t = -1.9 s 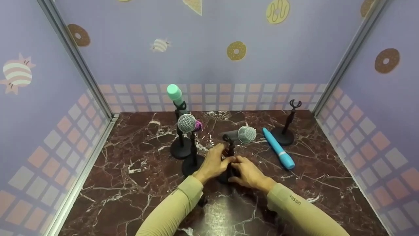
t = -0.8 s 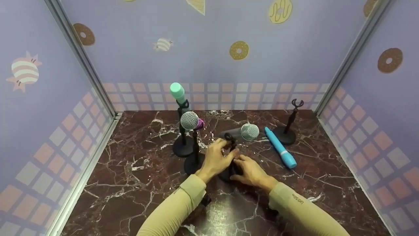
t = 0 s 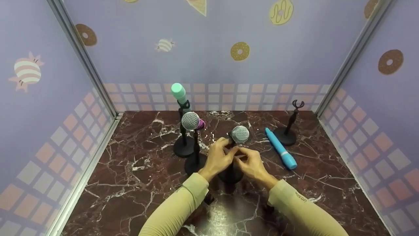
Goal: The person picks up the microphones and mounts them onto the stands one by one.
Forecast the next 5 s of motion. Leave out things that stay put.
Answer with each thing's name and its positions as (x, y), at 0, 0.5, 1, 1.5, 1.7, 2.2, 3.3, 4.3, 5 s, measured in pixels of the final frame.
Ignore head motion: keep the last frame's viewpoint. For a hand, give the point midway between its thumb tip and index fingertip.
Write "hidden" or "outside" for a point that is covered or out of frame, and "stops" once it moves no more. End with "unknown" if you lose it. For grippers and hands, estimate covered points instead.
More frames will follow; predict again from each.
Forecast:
grey microphone with silver mesh head: (238, 135) (237, 135) (239, 129) (238, 126) (239, 124) stops
left hand: (234, 145) (234, 144) (234, 141) (234, 139) stops

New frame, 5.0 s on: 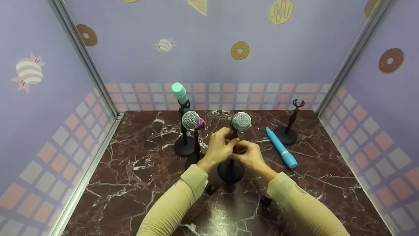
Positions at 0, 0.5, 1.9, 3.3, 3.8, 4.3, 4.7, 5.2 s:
left hand: (235, 135) (235, 136) (235, 136) (235, 136) (235, 135) (228, 149) (224, 159) (227, 167)
right hand: (228, 150) (229, 150) (230, 149) (228, 148) (228, 148) (231, 152) (234, 160) (232, 168)

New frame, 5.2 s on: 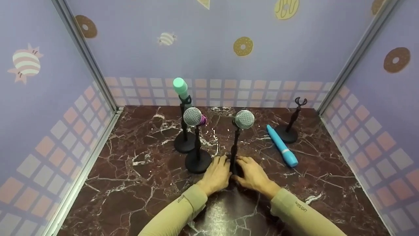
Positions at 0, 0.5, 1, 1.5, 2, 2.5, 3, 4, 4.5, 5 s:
grey microphone with silver mesh head: (243, 120) (243, 120) (243, 121) (243, 120) (244, 112) (244, 104) (239, 96) (229, 87) stops
black microphone stand with round base: (234, 151) (234, 151) (234, 151) (234, 150) (235, 141) (235, 134) (232, 126) (225, 118) stops
left hand: (227, 164) (227, 166) (227, 165) (227, 163) (228, 155) (229, 149) (225, 143) (219, 133) (224, 139) (238, 137)
right hand: (232, 165) (232, 166) (231, 163) (231, 162) (232, 154) (233, 148) (230, 143) (225, 138) (232, 134) (258, 131)

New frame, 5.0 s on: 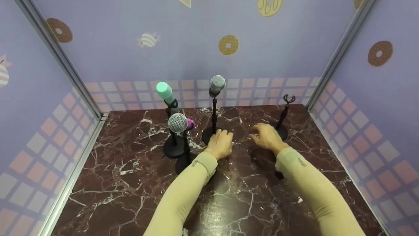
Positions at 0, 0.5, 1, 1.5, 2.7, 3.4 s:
blue microphone: (273, 144) (273, 144) (273, 144) (274, 145) (268, 149) (258, 137)
left hand: (229, 138) (246, 138) (261, 143) (267, 141) (267, 145) (254, 134)
right hand: (249, 131) (277, 130) (284, 117) (284, 115) (282, 111) (280, 112)

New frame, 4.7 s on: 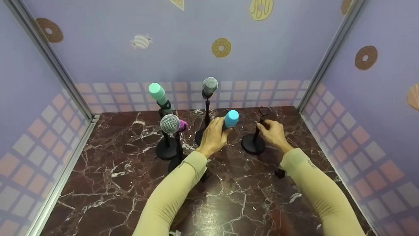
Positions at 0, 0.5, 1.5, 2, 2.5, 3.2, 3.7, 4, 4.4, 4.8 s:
blue microphone: (227, 123) (223, 120) (227, 121) (232, 134) (231, 133) (229, 141) stops
black microphone stand with round base: (257, 131) (246, 140) (230, 154) (226, 159) (225, 161) stops
left hand: (227, 121) (224, 118) (229, 119) (231, 131) (230, 132) (228, 136) (228, 136) (225, 136) (225, 137) (222, 149)
right hand: (256, 123) (244, 132) (227, 147) (225, 150) (223, 150) (224, 151) (223, 151) (223, 153) (224, 155) (225, 162)

